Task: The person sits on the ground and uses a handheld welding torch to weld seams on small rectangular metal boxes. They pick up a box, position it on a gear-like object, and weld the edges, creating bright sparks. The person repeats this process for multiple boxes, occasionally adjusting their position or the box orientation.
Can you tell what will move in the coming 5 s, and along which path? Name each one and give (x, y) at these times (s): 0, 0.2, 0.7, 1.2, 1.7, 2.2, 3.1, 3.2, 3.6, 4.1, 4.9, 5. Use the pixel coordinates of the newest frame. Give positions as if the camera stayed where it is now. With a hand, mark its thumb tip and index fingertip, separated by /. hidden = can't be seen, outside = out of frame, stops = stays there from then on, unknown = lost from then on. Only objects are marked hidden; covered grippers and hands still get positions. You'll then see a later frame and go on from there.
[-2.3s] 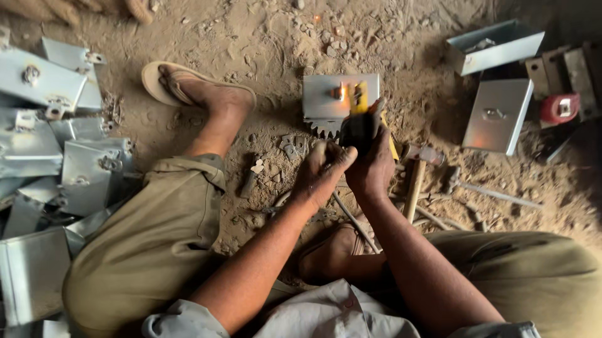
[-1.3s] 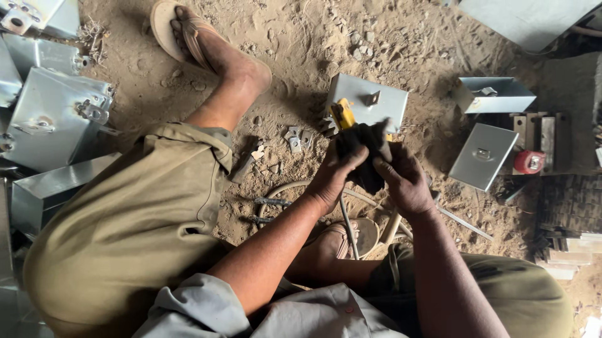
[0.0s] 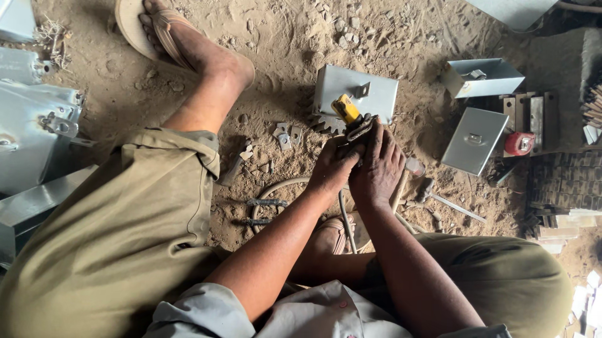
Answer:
yellow and black welding electrode holder: (356, 126) (359, 124) (359, 124) (363, 125) (355, 128) (358, 129) (360, 130) (359, 128) (373, 126) (395, 124) (387, 126) (386, 126)
left hand: (361, 149)/(356, 140) (364, 149)/(360, 137) (364, 153)/(359, 136) (368, 150)/(359, 137) (360, 155)/(358, 142) (364, 154)/(361, 142) (363, 155)/(357, 144) (365, 154)/(362, 143) (373, 155)/(367, 138) (379, 185)/(374, 158) (365, 182)/(355, 149) (361, 181)/(353, 147)
right hand: (360, 151)/(382, 119) (363, 148)/(388, 117) (361, 148)/(388, 118) (357, 146)/(389, 117) (360, 154)/(382, 121) (360, 153)/(385, 120) (362, 161)/(384, 123) (363, 156)/(385, 122) (369, 153)/(392, 123) (375, 139)/(395, 116) (365, 139)/(395, 113) (365, 142)/(383, 122)

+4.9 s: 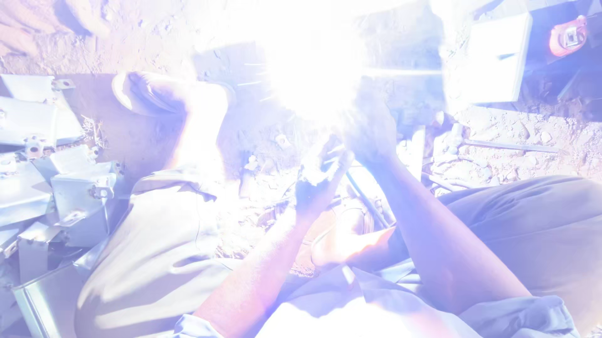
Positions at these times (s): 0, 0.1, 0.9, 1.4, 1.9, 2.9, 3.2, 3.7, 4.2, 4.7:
yellow and black welding electrode holder: (345, 96) (344, 97) (346, 95) (339, 92) (338, 92) (335, 93) (348, 84) (381, 91) (501, 121) (496, 119)
small metal tab with hole: (282, 149) (282, 149) (282, 149) (282, 149) (282, 149) (282, 149) (282, 149) (282, 149) (282, 149) (271, 140)
left hand: (346, 156)/(330, 130) (343, 157)/(329, 129) (350, 157)/(342, 128) (348, 155)/(340, 132) (348, 155)/(340, 129) (345, 156)/(337, 131) (349, 155)/(335, 126) (256, 135)/(250, 124) (268, 150)/(260, 139) (275, 148)/(274, 141)
right hand: (334, 118)/(349, 80) (336, 120)/(339, 95) (332, 119)/(356, 88) (323, 122)/(359, 78) (325, 122)/(356, 80) (320, 123)/(352, 78) (342, 109)/(349, 85) (376, 119)/(362, 94) (511, 119)/(502, 104) (495, 126)/(489, 102)

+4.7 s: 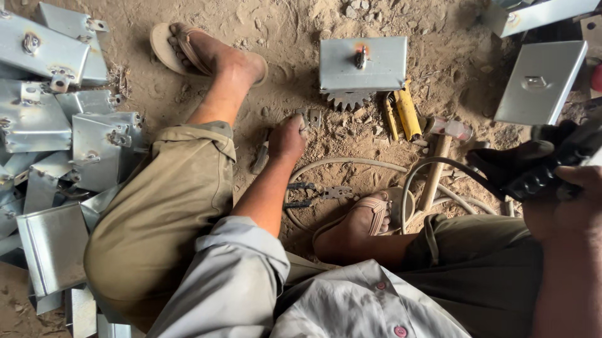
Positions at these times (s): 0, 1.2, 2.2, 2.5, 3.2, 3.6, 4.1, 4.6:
yellow and black welding electrode holder: (560, 160) (419, 107) (416, 106) (419, 105) (420, 111) (431, 96) (410, 106) (414, 106)
small metal tab with hole: (303, 123) (387, 95) (391, 96) (391, 97) stops
left hand: (302, 132)/(302, 124) (383, 103)/(377, 103) (387, 102)/(377, 104) (385, 99)/(374, 98) (374, 111)/(368, 97) (386, 104)/(373, 107) (386, 107)/(376, 111) (389, 118)/(385, 116)
right hand: (557, 166)/(556, 140) (396, 134)/(431, 99) (394, 134)/(426, 102) (397, 135)/(441, 92) (396, 134)/(432, 96) (404, 125)/(447, 87) (391, 133)/(424, 97) (394, 128)/(424, 96)

